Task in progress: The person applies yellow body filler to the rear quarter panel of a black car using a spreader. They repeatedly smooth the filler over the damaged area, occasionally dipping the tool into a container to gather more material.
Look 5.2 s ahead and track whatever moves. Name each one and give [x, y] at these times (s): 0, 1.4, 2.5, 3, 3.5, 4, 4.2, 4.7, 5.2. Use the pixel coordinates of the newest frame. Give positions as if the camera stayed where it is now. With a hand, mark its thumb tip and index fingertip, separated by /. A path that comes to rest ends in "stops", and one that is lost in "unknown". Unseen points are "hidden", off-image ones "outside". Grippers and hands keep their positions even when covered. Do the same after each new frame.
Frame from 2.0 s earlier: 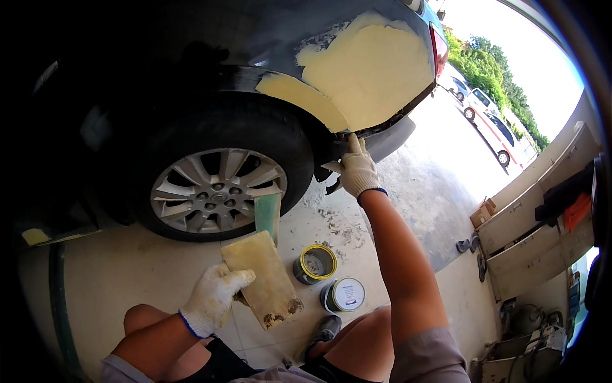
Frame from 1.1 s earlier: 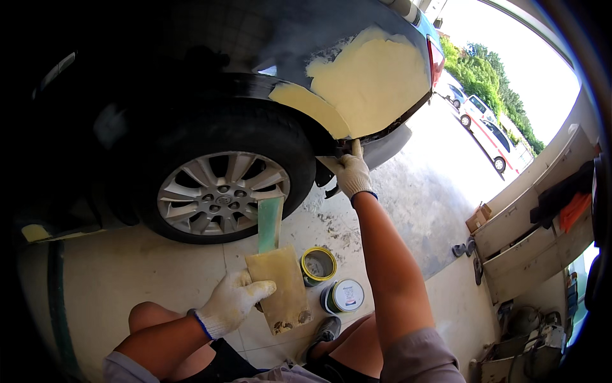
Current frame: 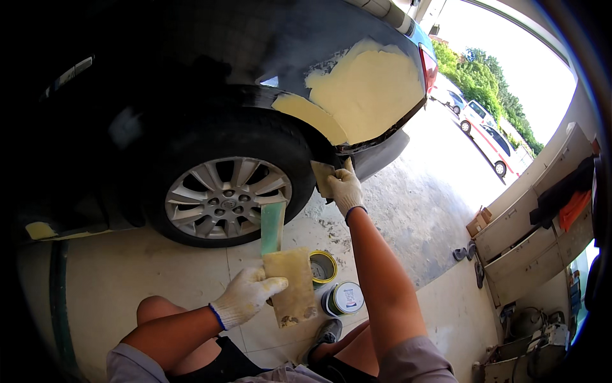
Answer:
large yellow-stained rectangular spreader: [291, 286] [261, 272] [279, 272] [280, 275] [269, 287] [266, 278] [274, 294] [272, 293] [275, 278]
small metal putty scraper: [324, 178] [307, 256] [311, 270] [321, 270] [310, 283] [304, 297] [301, 301] [301, 295] [311, 288]
left hand: [284, 282]/[291, 285] [248, 249]/[269, 247] [281, 283]/[282, 259] [275, 291]/[276, 282] [267, 288]/[268, 293] [260, 275]/[258, 281] [274, 294]/[274, 297] [265, 272]/[275, 267] [261, 268]/[273, 258]
right hand: [331, 178]/[330, 178] [315, 270]/[304, 254] [316, 271]/[314, 258] [325, 271]/[323, 256] [311, 277]/[303, 272] [310, 285]/[298, 276] [308, 288]/[294, 280] [308, 286]/[296, 278] [318, 282]/[309, 272]

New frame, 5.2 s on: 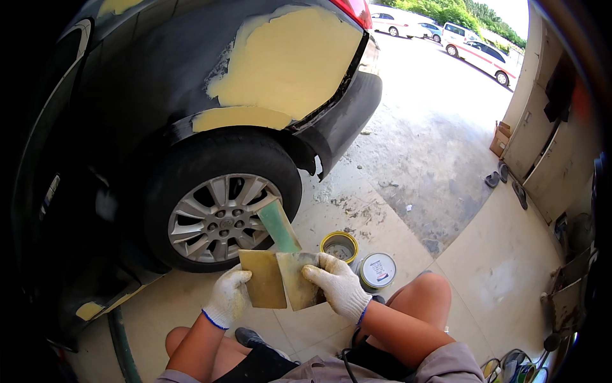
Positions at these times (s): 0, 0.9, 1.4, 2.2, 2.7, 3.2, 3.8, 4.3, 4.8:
large yellow-stained rectangular spreader: [265, 280] [353, 252] [337, 251] [335, 260] [336, 262] [342, 270] [333, 270] [333, 269] [336, 275]
small metal putty scraper: [301, 280] [368, 237] [353, 236] [347, 243] [348, 247] [352, 253] [340, 253] stops
left hand: [250, 274]/[263, 261] [320, 153]/[316, 135] [304, 142]/[305, 138] [303, 141]/[296, 139] [297, 134]/[291, 135] [295, 137]/[281, 143] [302, 139]/[291, 144] [308, 141]/[301, 144] [316, 142]/[296, 148]
right hand: [304, 273]/[297, 264] [382, 232]/[373, 223] [369, 229]/[360, 223] [360, 235]/[353, 229] [361, 242]/[354, 234] [366, 249]/[357, 239] [351, 247]/[344, 238] [354, 248]/[345, 240] [357, 251]/[349, 242]

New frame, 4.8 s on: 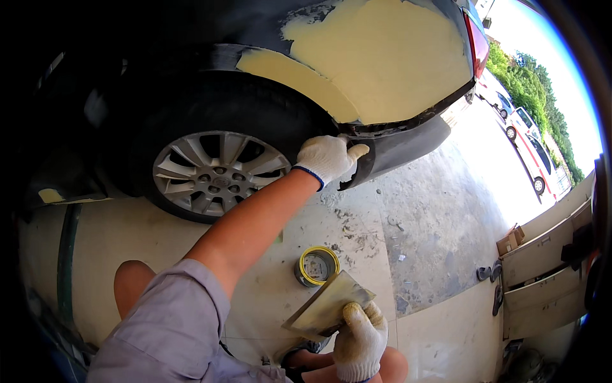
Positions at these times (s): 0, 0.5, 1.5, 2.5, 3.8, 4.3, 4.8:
large yellow-stained rectangular spreader: [314, 320] [309, 315] [295, 311] [297, 309] stops
small metal putty scraper: [333, 304] [326, 298] [303, 305] [296, 311] stops
left hand: [366, 156]/[340, 147] [360, 132]/[352, 148] [365, 145]/[335, 150] [365, 142]/[346, 140] [363, 140]/[346, 132] [364, 140]/[350, 134] [361, 139]/[345, 134]
right hand: [350, 309]/[346, 292] [346, 301]/[340, 286] [313, 304]/[310, 292] [306, 310]/[302, 300] [303, 310]/[300, 299] [302, 309]/[296, 299] [301, 312]/[294, 302]

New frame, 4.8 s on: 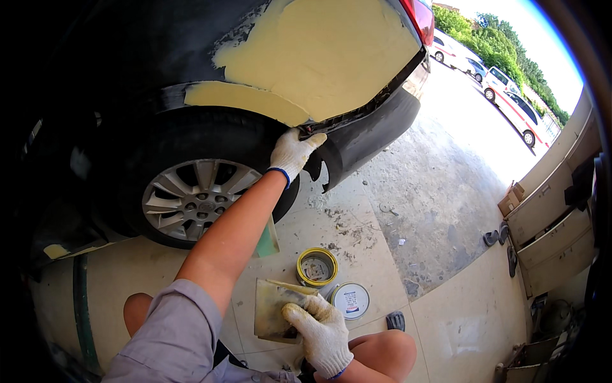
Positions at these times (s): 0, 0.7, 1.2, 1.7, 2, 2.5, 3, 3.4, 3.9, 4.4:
large yellow-stained rectangular spreader: [286, 306] [285, 308] [284, 308] [284, 309] [284, 307] [289, 300] [282, 295] [365, 279] [390, 302] [392, 309]
small metal putty scraper: [281, 312] [281, 314] [279, 313] [278, 314] [279, 313] [300, 294] [304, 283] [388, 268] [400, 298] [400, 312]
loose dark gray rear bumper: [371, 133] [374, 135] [376, 135] [377, 135] [380, 135] [380, 135] [380, 135] [383, 126] [394, 136] [401, 138]
left hand: [324, 137]/[309, 136] [326, 137]/[311, 133] [325, 139]/[310, 135] [315, 157]/[301, 145] [287, 198]/[289, 190] [272, 227]/[296, 242] [282, 229]/[301, 241] [342, 196]/[352, 173] [371, 170]/[375, 154] [374, 184]/[385, 148]
right hand: [288, 310]/[282, 302] [288, 310]/[282, 305] [286, 311]/[283, 296] [286, 313]/[280, 301] [289, 310]/[280, 302] [318, 287]/[311, 273] [324, 272]/[315, 258] [407, 262]/[399, 251] [414, 292]/[406, 281] [411, 307]/[404, 299]

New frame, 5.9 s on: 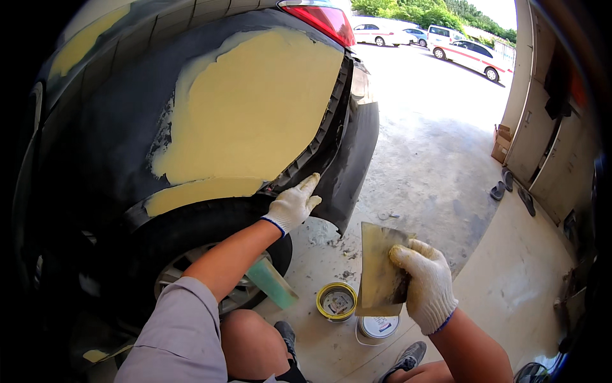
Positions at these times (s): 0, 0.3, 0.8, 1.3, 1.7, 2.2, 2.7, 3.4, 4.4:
large yellow-stained rectangular spreader: [382, 277] [385, 175] [375, 131] [366, 138] [356, 149] [381, 180] [384, 215] [402, 224] [355, 318]
small metal putty scraper: [386, 265] [384, 157] [376, 114] [366, 122] [356, 131] [384, 163] [388, 197] [407, 203] [376, 312]
loose dark gray rear bumper: [355, 161] [356, 163] [353, 164] [343, 162] [338, 165] [349, 151] [348, 151] [344, 149] [333, 160]
left hand: [319, 199]/[315, 175] [325, 201]/[322, 176] [326, 202]/[322, 177] [315, 198]/[310, 173] [311, 194]/[307, 180] [305, 193]/[306, 178] [303, 190]/[304, 167] [320, 226]/[315, 206] [366, 292]/[375, 293]
right hand: [397, 251]/[387, 247] [388, 144]/[385, 146] [379, 100]/[386, 105] [368, 108]/[372, 114] [361, 120]/[363, 125] [391, 150]/[388, 151] [397, 186]/[393, 185] [419, 193]/[415, 190] [390, 296]/[379, 287]

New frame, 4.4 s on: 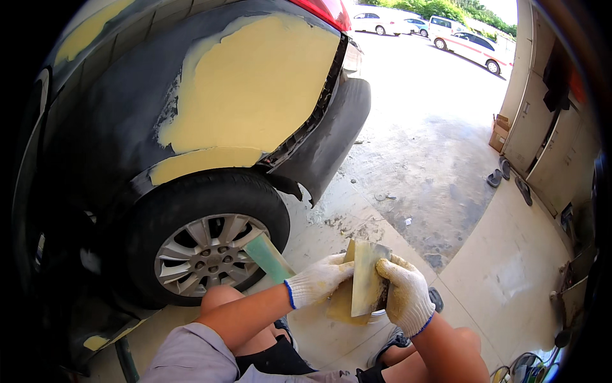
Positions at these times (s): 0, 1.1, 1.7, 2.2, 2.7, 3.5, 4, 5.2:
large yellow-stained rectangular spreader: [350, 285] [302, 232] [242, 235] [250, 241] [261, 240] [314, 260] [335, 268] [304, 250]
small metal putty scraper: [370, 278] [378, 245] [306, 154] [295, 157] [316, 183] [397, 276] [381, 272] [392, 201]
left hand: [360, 259]/[370, 262] [285, 214]/[296, 209] [208, 222]/[225, 210] [223, 227]/[238, 217] [235, 225]/[250, 215] [298, 251]/[308, 241] [331, 288]/[334, 268] [304, 273]/[307, 253]
right hand: [384, 261]/[372, 253] [390, 236]/[386, 231] [310, 147]/[313, 154] [300, 147]/[302, 154] [318, 172]/[320, 178] [404, 277]/[404, 264] [389, 276]/[390, 263] [396, 195]/[394, 188]

